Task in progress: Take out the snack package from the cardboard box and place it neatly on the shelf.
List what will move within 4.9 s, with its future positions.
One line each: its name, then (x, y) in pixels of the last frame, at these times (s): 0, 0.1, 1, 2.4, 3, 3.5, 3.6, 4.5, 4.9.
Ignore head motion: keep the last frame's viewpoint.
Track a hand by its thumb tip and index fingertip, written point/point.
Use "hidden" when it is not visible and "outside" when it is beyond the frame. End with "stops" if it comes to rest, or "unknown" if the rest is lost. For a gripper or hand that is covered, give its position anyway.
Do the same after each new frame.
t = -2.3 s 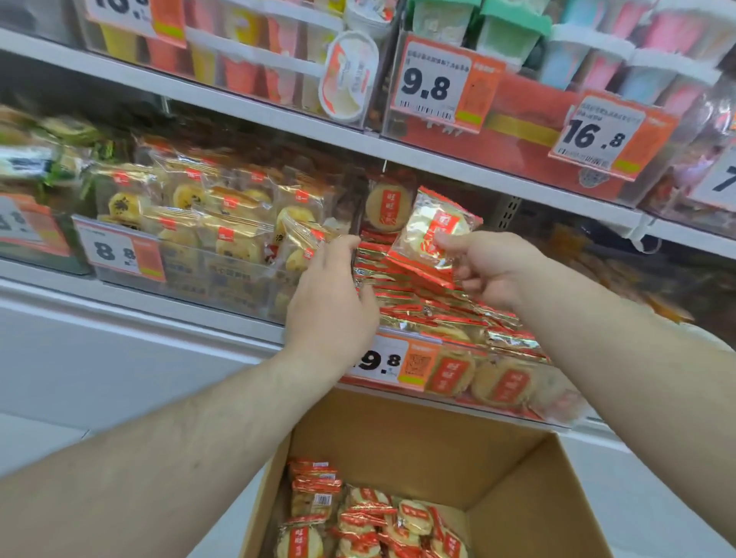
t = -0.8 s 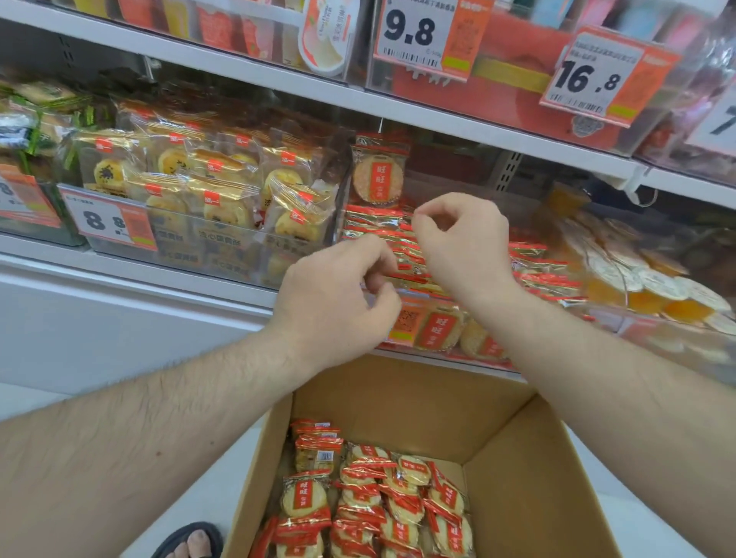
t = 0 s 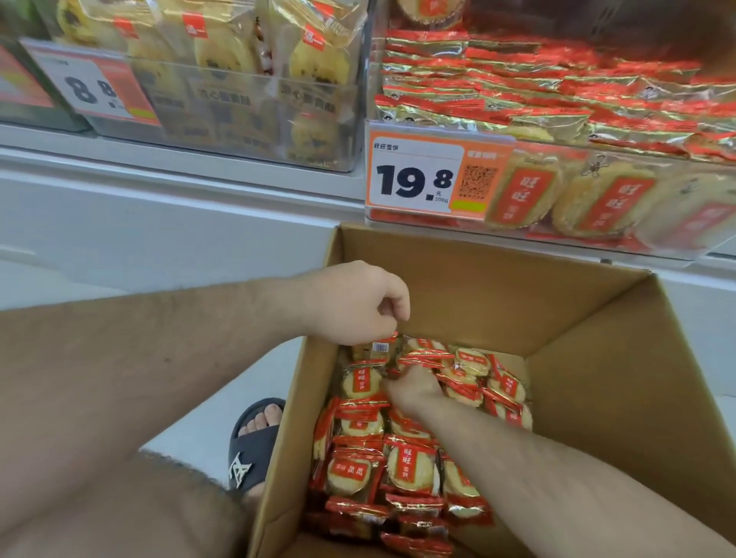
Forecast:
red-edged rice cracker packet: hidden hidden (380, 318) (487, 278) outside outside outside outside outside
left hand: (393, 316)/(408, 320) (392, 320)/(408, 322) (370, 319)/(407, 267) (480, 304)/(510, 181) (459, 71)/outside (438, 106)/outside (436, 102)/outside (441, 111)/outside (442, 111)/(402, 0)
right hand: (380, 380)/(391, 393) (371, 388)/(381, 397) (445, 373)/(439, 370) (524, 322)/(546, 341) outside outside outside outside outside

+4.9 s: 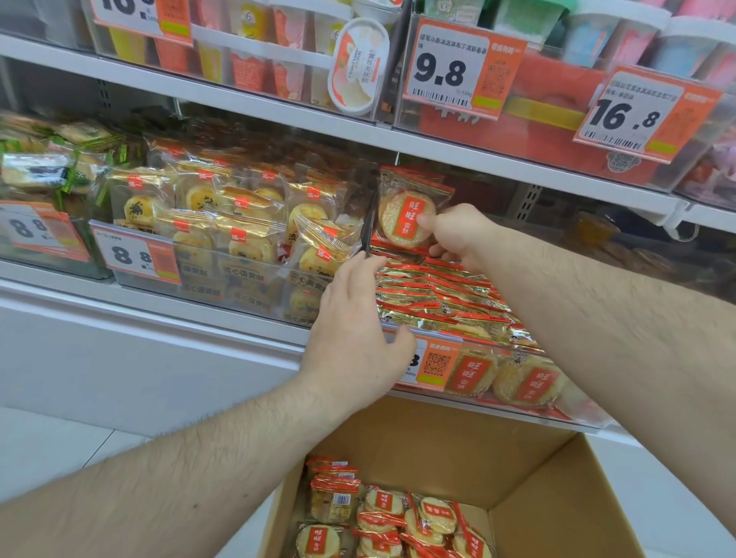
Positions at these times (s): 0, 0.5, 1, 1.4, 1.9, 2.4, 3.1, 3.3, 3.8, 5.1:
red-edged rice cracker packet: (407, 215) (409, 215) (403, 222) (398, 227) stops
red-edged rice cracker packet: hidden hidden hidden hidden hidden hidden (367, 476) (364, 486) (370, 496) hidden
red-edged rice cracker packet: hidden hidden hidden hidden hidden hidden hidden hidden (445, 525) (490, 436)
left hand: (411, 319)/(386, 253) (410, 318)/(386, 254) (409, 317)/(382, 252) (454, 351)/(456, 337) (408, 532)/(412, 513) (385, 521)/(389, 502) (373, 483)/(390, 434) (364, 502)/(394, 444) (363, 507)/(404, 456) (475, 424)/(480, 318)
right hand: (419, 213)/(430, 222) (424, 218)/(426, 227) (415, 227)/(425, 239) (463, 258)/(456, 261) (438, 509)/(435, 530) (394, 557)/outside (460, 520)/(453, 523) (459, 508)/(469, 535) outside/(455, 551) (508, 448)/(511, 423)

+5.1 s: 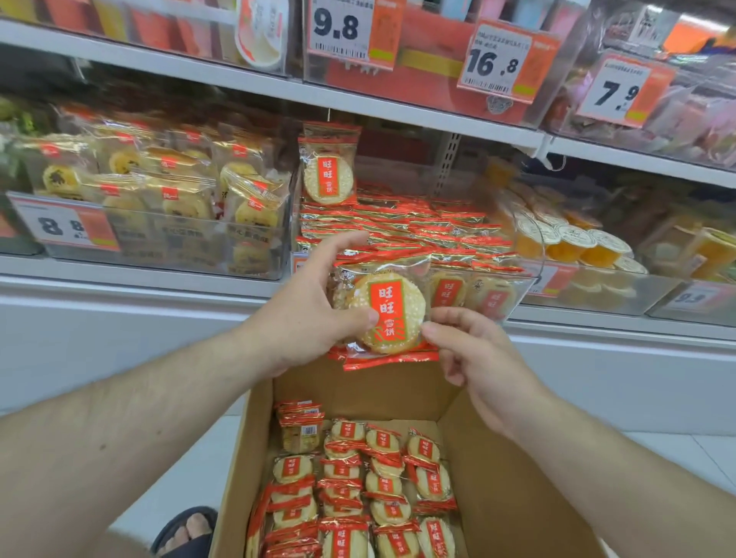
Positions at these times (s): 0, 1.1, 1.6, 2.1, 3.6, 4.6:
red-edged rice cracker packet: (386, 311) (342, 172) (332, 180) (334, 178) (328, 181) (328, 181)
left hand: (384, 314)/(379, 231) (321, 248)/(291, 203) (326, 252)/(301, 208) (325, 256)/(298, 206) (341, 255)/(331, 208) (351, 425)/(354, 416)
right hand: (408, 325)/(419, 317) (343, 175)/(353, 162) (332, 181)/(345, 188) (337, 182)/(349, 186) (366, 181)/(375, 178) (390, 439)/(391, 450)

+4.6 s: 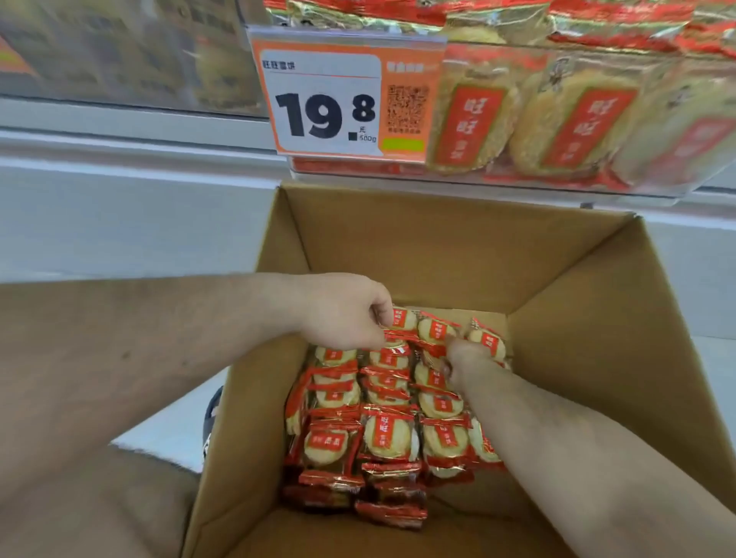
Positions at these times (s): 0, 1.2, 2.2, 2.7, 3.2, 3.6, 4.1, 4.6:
red-edged rice cracker packet: hidden (498, 343) (491, 339) (462, 298) (376, 75) outside outside outside
left hand: (389, 337)/(396, 322) (389, 315)/(395, 263) (372, 328)/(430, 273) (443, 345)/(486, 224) (406, 140)/outside (316, 42)/outside (326, 67)/outside (333, 68)/outside
right hand: (448, 334)/(447, 346) (405, 339)/(386, 340) (487, 347)/(469, 337) (447, 327)/(455, 285) (414, 131)/(418, 111) outside outside outside

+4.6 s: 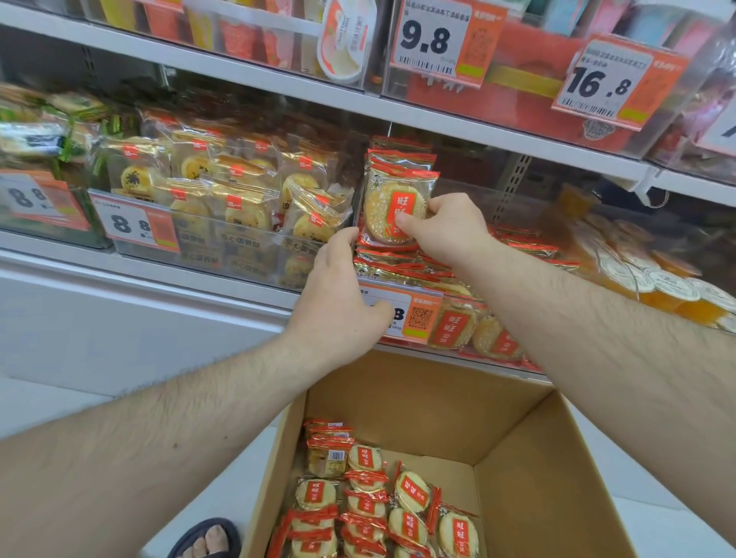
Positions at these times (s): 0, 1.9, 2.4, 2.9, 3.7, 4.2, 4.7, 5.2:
red-edged rice cracker packet: (459, 534) (467, 476) (409, 445) (411, 459) (409, 436) hidden hidden hidden
red-edged rice cracker packet: outside outside outside outside (442, 452) (437, 401) (468, 222) (402, 218)
left hand: (391, 301)/(368, 228) (404, 484)/(409, 447) (400, 459)/(403, 376) (396, 476)/(419, 432) (401, 472)/(432, 374) (429, 446)/(458, 309) (383, 269)/(347, 202) (378, 287)/(341, 223)
right hand: (394, 210)/(410, 221) (459, 475)/(463, 479) (427, 475)/(417, 475) outside (445, 461)/(439, 449) (446, 410)/(436, 388) (464, 231)/(474, 224) (400, 220)/(420, 215)

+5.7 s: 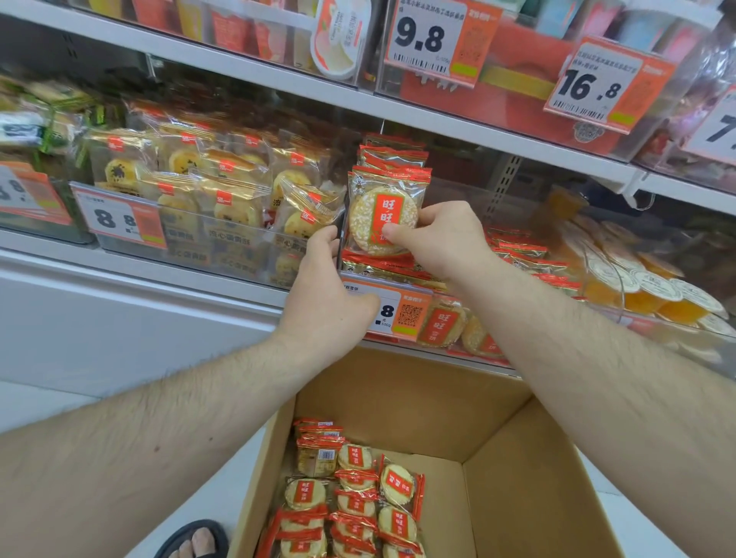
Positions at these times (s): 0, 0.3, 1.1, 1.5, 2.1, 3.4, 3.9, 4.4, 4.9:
red-edged rice cracker packet: hidden hidden (398, 523) (398, 523) (353, 457) (378, 418) hidden hidden hidden
red-edged rice cracker packet: (398, 483) (398, 483) (398, 483) (398, 483) (398, 483) (482, 437) (494, 365) (546, 307) (549, 292)
left hand: (375, 292)/(346, 224) (383, 295)/(354, 231) (385, 471)/(399, 466) (382, 480)/(393, 472) (381, 460)/(392, 412) (392, 449)/(442, 373) (489, 390)/(514, 284) (422, 191)/(401, 149) (412, 253)/(351, 293)
right hand: (383, 222)/(395, 229) (388, 227)/(404, 231) (416, 500)/(420, 510) (403, 529)/(404, 538) (377, 472)/(366, 468) (481, 442)/(475, 448) (485, 375)/(491, 370) (543, 326)/(524, 326) (544, 302)/(544, 303)

